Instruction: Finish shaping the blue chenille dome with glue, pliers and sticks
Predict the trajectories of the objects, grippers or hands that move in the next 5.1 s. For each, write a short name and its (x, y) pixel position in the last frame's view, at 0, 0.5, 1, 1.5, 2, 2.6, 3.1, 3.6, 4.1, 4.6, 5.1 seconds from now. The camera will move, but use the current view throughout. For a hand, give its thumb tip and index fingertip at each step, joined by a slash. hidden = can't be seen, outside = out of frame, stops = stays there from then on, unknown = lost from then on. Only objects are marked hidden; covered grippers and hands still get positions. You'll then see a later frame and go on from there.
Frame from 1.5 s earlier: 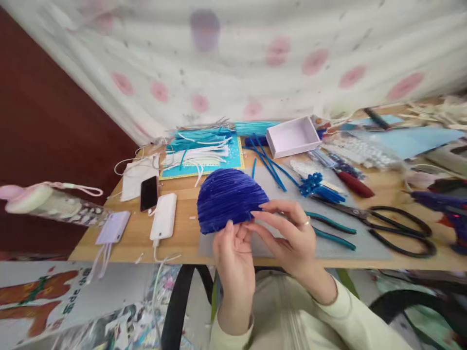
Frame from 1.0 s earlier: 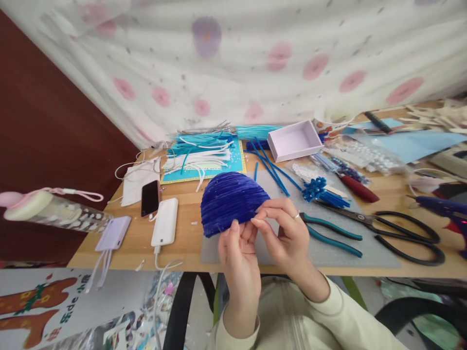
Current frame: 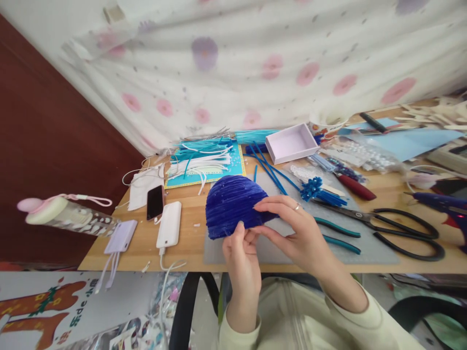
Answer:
blue chenille dome: (236, 204) (241, 207) (240, 207) (239, 209) (240, 209) (242, 210) (246, 207) stops
left hand: (244, 219)/(248, 220) (245, 220)/(253, 218) (248, 220)/(252, 230) (249, 221)/(247, 221) (255, 224)/(255, 218) (251, 226)/(258, 222) (249, 226)/(260, 228) (249, 227)/(263, 233) (250, 229)/(263, 240) (256, 227)/(259, 240) (247, 225)/(251, 239)
right hand: (257, 224)/(254, 216) (283, 202)/(281, 215) (282, 204)/(285, 219) (300, 198)/(304, 223) (264, 225)/(263, 225) (285, 227)/(287, 231) (292, 231)/(289, 240) (285, 234)/(281, 244) (275, 239)/(262, 237) (278, 236)/(264, 236) (276, 239)/(264, 240)

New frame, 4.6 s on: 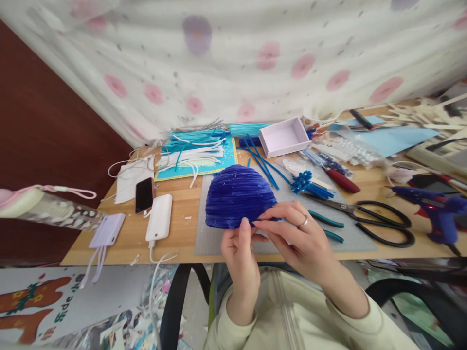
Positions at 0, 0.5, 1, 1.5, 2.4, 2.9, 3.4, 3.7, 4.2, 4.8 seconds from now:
left hand: (247, 217)/(250, 230) (238, 215)/(242, 230) (242, 221)/(242, 232) (242, 224)/(241, 231) (236, 228)/(235, 237) (239, 225)/(241, 230) (240, 219)/(240, 218) (238, 218)/(241, 222) (240, 217)/(244, 223) (243, 218)/(241, 226)
right hand: (268, 226)/(255, 226) (266, 229)/(255, 230) (266, 228)/(254, 229) (271, 228)/(249, 227) (265, 230)/(246, 233) (264, 226)/(257, 224) (266, 225)/(256, 225) (268, 226)/(252, 224) (272, 226)/(253, 223) (265, 226)/(259, 224)

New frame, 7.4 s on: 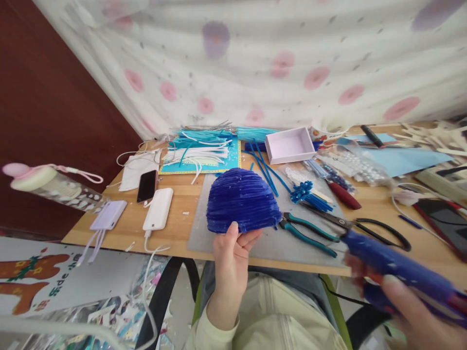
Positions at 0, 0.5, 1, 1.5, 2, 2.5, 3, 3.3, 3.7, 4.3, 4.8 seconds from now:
blue hot glue gun: hidden (338, 269) (336, 261) (341, 261) (345, 265) (343, 286) (454, 240) (439, 229) stops
left hand: (237, 220)/(243, 224) (240, 224)/(238, 228) (243, 224)/(243, 224) (242, 225)/(241, 232) (239, 224)/(238, 230) (240, 225)/(237, 222) (230, 222)/(228, 218) (230, 221)/(227, 219) (229, 220)/(226, 216) (225, 222)/(223, 220) (231, 221)/(233, 221)

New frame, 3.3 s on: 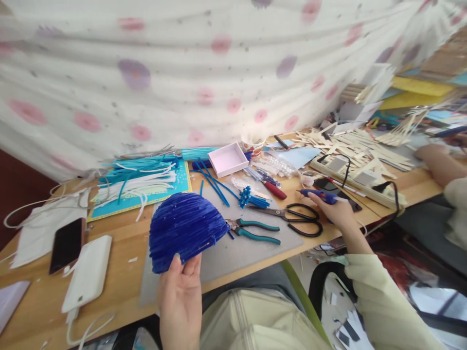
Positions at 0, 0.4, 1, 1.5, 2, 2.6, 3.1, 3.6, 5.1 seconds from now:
short blue chenille piece: (231, 235) (231, 235) (230, 232) (213, 241) (205, 243) hidden hidden hidden hidden
right hand: (308, 195)/(319, 205) (277, 221)/(283, 223) (234, 233)/(232, 236) (224, 236)/(215, 244) (217, 237)/(209, 244) (227, 234)/(214, 234) (222, 252)/(211, 241) (222, 258)/(210, 246) (221, 256)/(208, 246)

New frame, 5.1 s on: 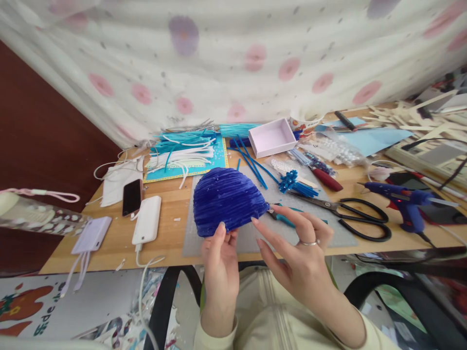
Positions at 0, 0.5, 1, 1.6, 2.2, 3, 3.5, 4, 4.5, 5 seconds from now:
left hand: (222, 221)/(222, 221) (221, 222)/(222, 220) (219, 229)/(223, 226) (226, 232)/(231, 232) (229, 234)/(236, 234) stops
right hand: (264, 236)/(253, 223) (264, 237)/(251, 224) (257, 220)/(249, 226) (256, 221)/(250, 228) (255, 221)/(251, 227) (259, 222)/(253, 228) (259, 222)/(255, 229) (253, 227)/(252, 230) (252, 228)/(251, 233) (251, 232)/(251, 230)

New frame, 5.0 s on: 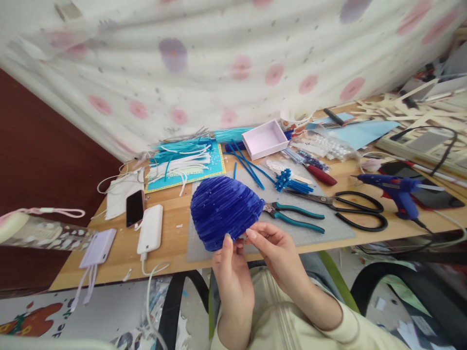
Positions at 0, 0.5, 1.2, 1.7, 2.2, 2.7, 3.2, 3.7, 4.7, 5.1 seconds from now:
left hand: (226, 235)/(233, 232) (230, 236)/(235, 234) (230, 236)/(235, 234) (231, 236)/(236, 236) (231, 236)/(234, 233) (231, 237)/(236, 235) (233, 237)/(239, 237) (229, 237)/(234, 234) (215, 236)/(217, 232) (220, 232)/(220, 233)
right hand: (247, 231)/(248, 229) (247, 230)/(250, 233) (255, 225)/(248, 230) (255, 223)/(249, 230) (258, 225)/(248, 230) (256, 222)/(250, 231) (257, 220)/(254, 237) (254, 223)/(248, 232) (246, 212)/(247, 217) (244, 216)/(244, 220)

